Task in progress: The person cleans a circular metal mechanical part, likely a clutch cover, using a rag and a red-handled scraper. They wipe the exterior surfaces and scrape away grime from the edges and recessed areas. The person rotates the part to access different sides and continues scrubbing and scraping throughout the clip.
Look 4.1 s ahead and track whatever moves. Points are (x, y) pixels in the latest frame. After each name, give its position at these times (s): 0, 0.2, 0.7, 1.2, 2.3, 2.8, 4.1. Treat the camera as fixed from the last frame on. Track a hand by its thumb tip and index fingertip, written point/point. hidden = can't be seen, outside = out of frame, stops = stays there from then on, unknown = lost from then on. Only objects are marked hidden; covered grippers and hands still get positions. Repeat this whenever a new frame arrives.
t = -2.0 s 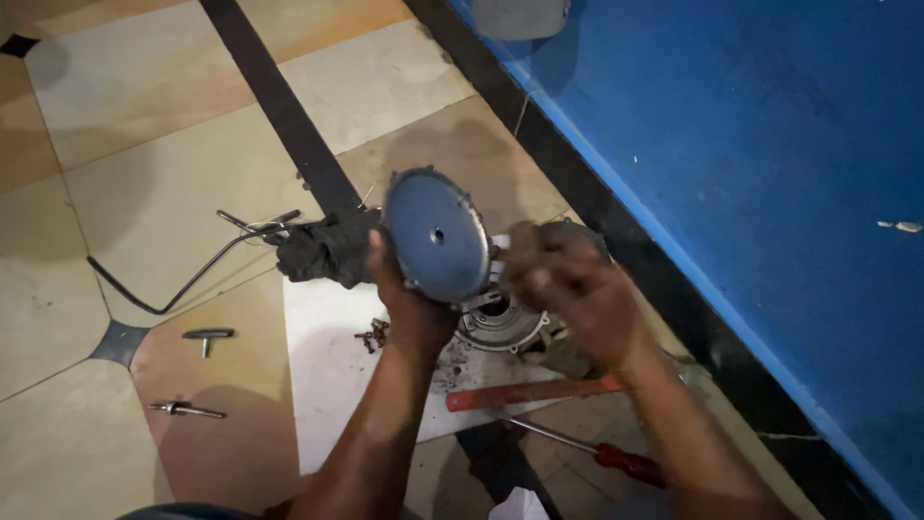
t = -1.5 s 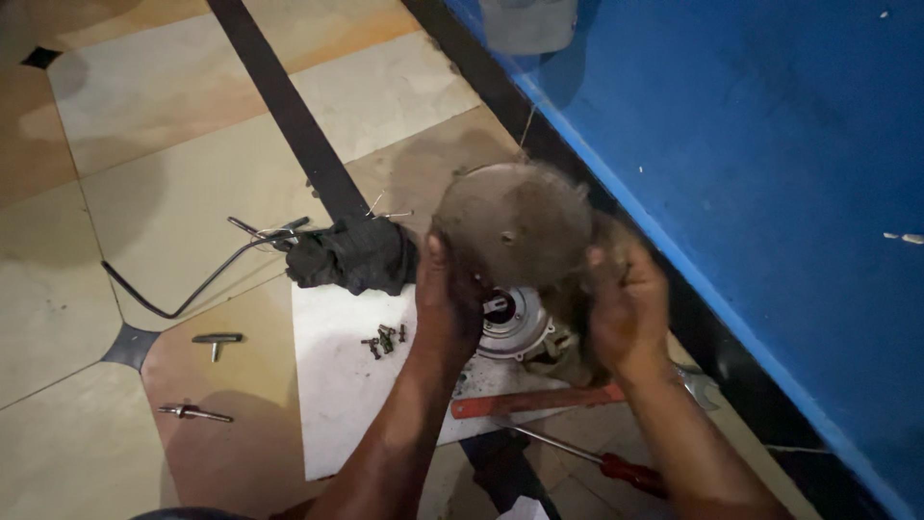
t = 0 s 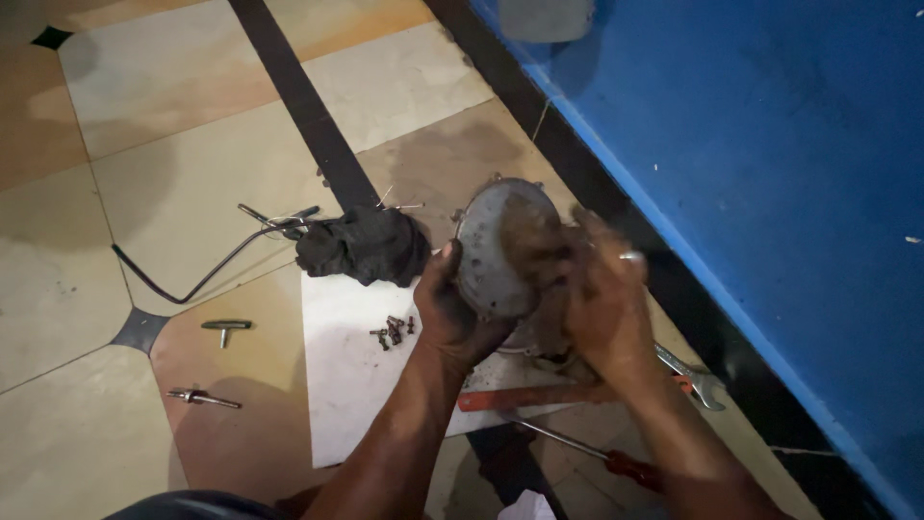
round metal cover: (505, 248) (506, 250) (517, 262) (505, 285) (538, 311) (535, 290) (523, 281)
olive-brown rag: (540, 253) (615, 264) (540, 303) (577, 239) (579, 268) (623, 272) (580, 323)
left hand: (447, 247)/(508, 220) (442, 250)/(511, 214) (447, 237)/(538, 227) (428, 236)/(514, 210) (486, 266)/(532, 278) (532, 320)/(548, 254) (519, 320)/(542, 233)
right hand: (558, 284)/(565, 240) (689, 214)/(665, 213) (499, 388)/(505, 344) (551, 292)/(562, 299) (540, 315)/(558, 281) (614, 272)/(623, 257) (604, 242)/(599, 229)

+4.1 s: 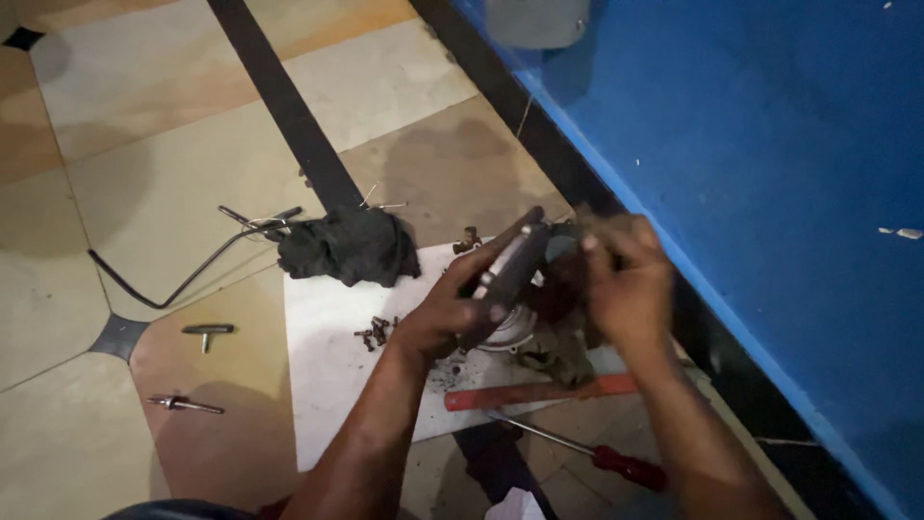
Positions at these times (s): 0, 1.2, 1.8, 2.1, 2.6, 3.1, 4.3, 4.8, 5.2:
round metal cover: (510, 277) (528, 275) (511, 270) (521, 258) (535, 240) (523, 249) (482, 207) (524, 270) (497, 231)
olive-brown rag: (567, 318) (559, 329) (568, 319) (562, 334) (573, 308) (561, 326) (590, 309) (565, 334) (575, 324)
left hand: (505, 316)/(528, 228) (519, 326)/(527, 202) (502, 313)/(511, 193) (501, 299)/(514, 223) (525, 263)/(525, 240) (533, 264)/(535, 241) (442, 213)/(451, 198) (518, 281)/(520, 261) (497, 248)/(493, 222)
right hand: (590, 237)/(585, 223) (579, 258)/(548, 221) (594, 236)/(581, 206) (566, 252)/(554, 232) (619, 219)/(615, 202) (570, 246)/(561, 207) (640, 218)/(644, 197) (562, 266)/(559, 233) (608, 280)/(643, 315)

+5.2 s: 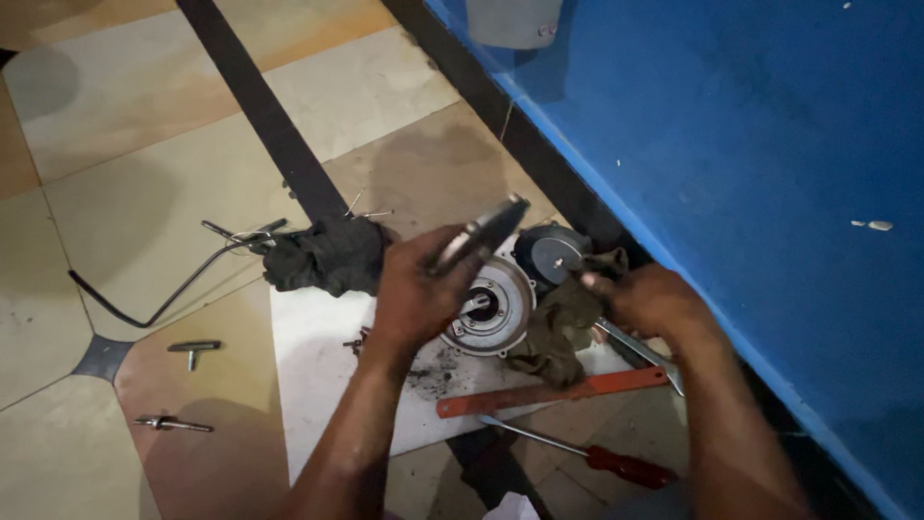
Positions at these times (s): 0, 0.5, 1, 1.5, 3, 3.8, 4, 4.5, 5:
round metal cover: (481, 237) (503, 253) (507, 274) (512, 269) (481, 241) (467, 239) (449, 228) (422, 208) (448, 225)
olive-brown rag: (563, 325) (564, 325) (552, 328) (550, 326) (562, 320) (532, 250) (565, 309) (557, 312) (553, 360)
left hand: (482, 253)/(476, 228) (502, 273)/(503, 252) (512, 293)/(516, 261) (514, 288)/(514, 258) (435, 229)/(447, 206) (417, 230)/(433, 207) (396, 227)/(414, 193) (375, 214)/(392, 186) (386, 210)/(425, 194)
right hand: (593, 281)/(628, 313) (605, 279)/(627, 280) (554, 244)/(547, 227) (555, 246)/(535, 220) (560, 242)/(564, 215) (513, 289)/(517, 270) (578, 266)/(582, 262) (594, 319)/(588, 304) (500, 413)/(501, 402)

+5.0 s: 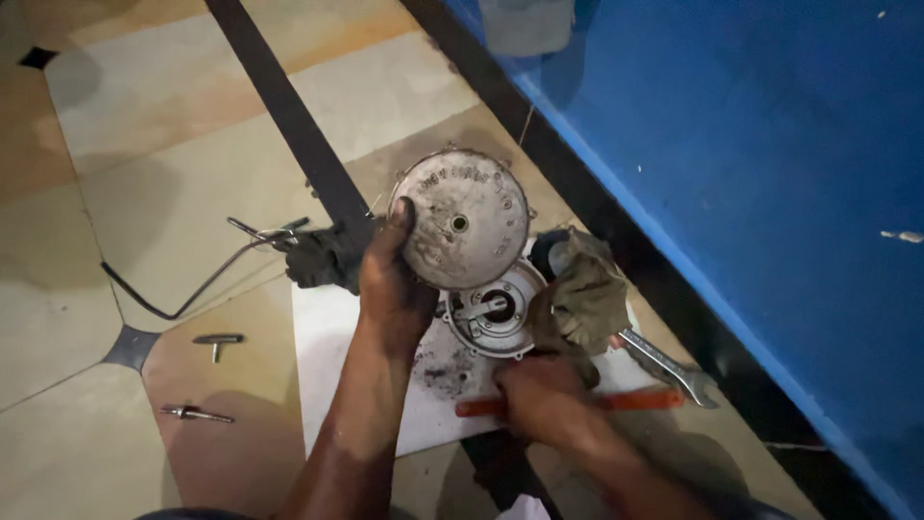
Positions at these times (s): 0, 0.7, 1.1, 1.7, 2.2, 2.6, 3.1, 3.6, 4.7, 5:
round metal cover: (461, 221) (520, 285) (533, 315) (520, 275) (519, 277) (518, 284) (518, 291) (511, 314) (494, 330) (495, 343)
orange-red hacksaw blade: (572, 403) (638, 271) (653, 279) (677, 292) (678, 309) (673, 315) (678, 305) (657, 288) (673, 301) (648, 297)
left hand: (400, 205)/(439, 190) (481, 282)/(489, 220) (506, 257)/(501, 233) (508, 261)/(497, 219) (505, 260)/(494, 222) (507, 264)/(500, 224) (506, 269)/(501, 230) (514, 299)/(518, 252) (500, 316)/(515, 272) (506, 323)/(523, 277)
right hand: (508, 412)/(509, 401) (589, 254)/(589, 237) (563, 266)/(560, 247) (621, 234)/(642, 238) (598, 244)/(599, 201) (584, 246)/(582, 209) (580, 259)/(573, 222) (572, 276)/(546, 245) (560, 290)/(541, 256) (553, 296)/(529, 265)

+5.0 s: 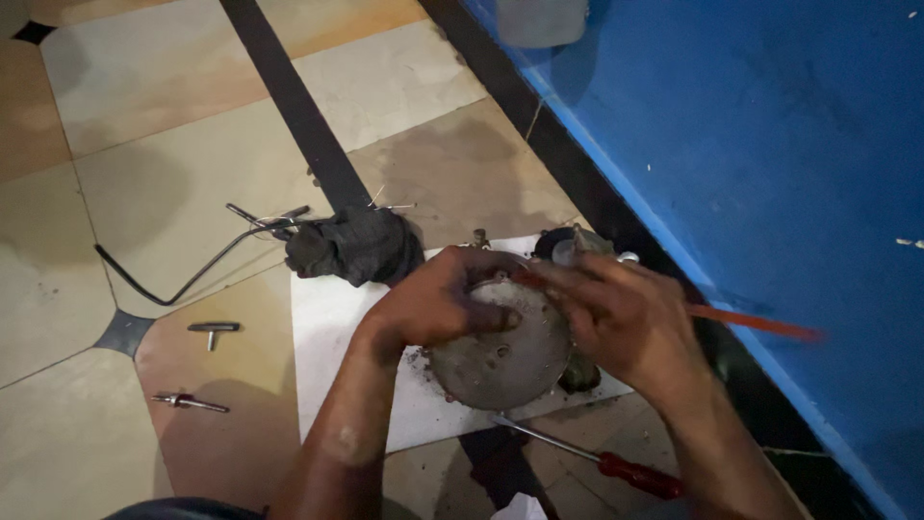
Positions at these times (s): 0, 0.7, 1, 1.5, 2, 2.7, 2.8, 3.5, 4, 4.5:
round metal cover: (500, 344) (490, 357) (496, 363) (525, 290) (511, 287) (501, 293) (506, 304) (509, 321) (500, 329) (497, 340)
orange-red hacksaw blade: (670, 306) (687, 304) (648, 319) (637, 292) (693, 315) (687, 313) (681, 318) (677, 315) (691, 313) (679, 316)
left hand: (512, 324)/(529, 278) (507, 347)/(534, 303) (508, 353)/(537, 259) (506, 275)/(507, 245) (497, 268)/(497, 245) (484, 268)/(491, 251) (496, 278)/(495, 249) (509, 302)/(518, 274) (503, 308)/(516, 282) (504, 319)/(513, 287)
right hand: (560, 298)/(537, 266) (559, 309)/(532, 284) (535, 326)/(517, 280) (590, 259)/(592, 227) (600, 252)/(598, 217) (585, 260)/(585, 223) (580, 258)/(579, 222) (571, 277)/(563, 233) (568, 284)/(563, 246) (560, 297)/(545, 263)

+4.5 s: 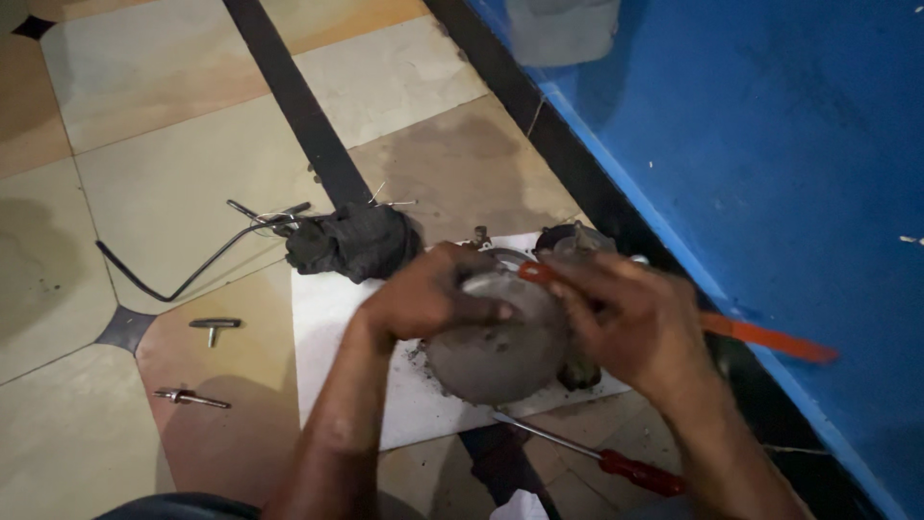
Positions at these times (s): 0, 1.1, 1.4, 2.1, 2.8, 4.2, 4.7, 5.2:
round metal cover: (497, 339) (496, 356) (504, 356) (524, 285) (521, 310) (504, 346) (518, 333) (528, 285)
orange-red hacksaw blade: (679, 315) (694, 297) (590, 305) (700, 308) (684, 307) (677, 296) (586, 274) (682, 300)
left hand: (504, 318)/(514, 286) (510, 337)/(514, 307) (507, 328)/(515, 299) (510, 264)/(511, 234) (518, 292)/(523, 262) (508, 331)/(525, 287) (515, 298)/(525, 269) (515, 266)/(523, 220)
right hand: (560, 296)/(545, 262) (548, 298)/(539, 275) (551, 316)/(552, 270) (609, 246)/(612, 202) (583, 267)/(578, 227) (562, 298)/(543, 264) (569, 281)/(564, 243) (608, 247)/(599, 214)

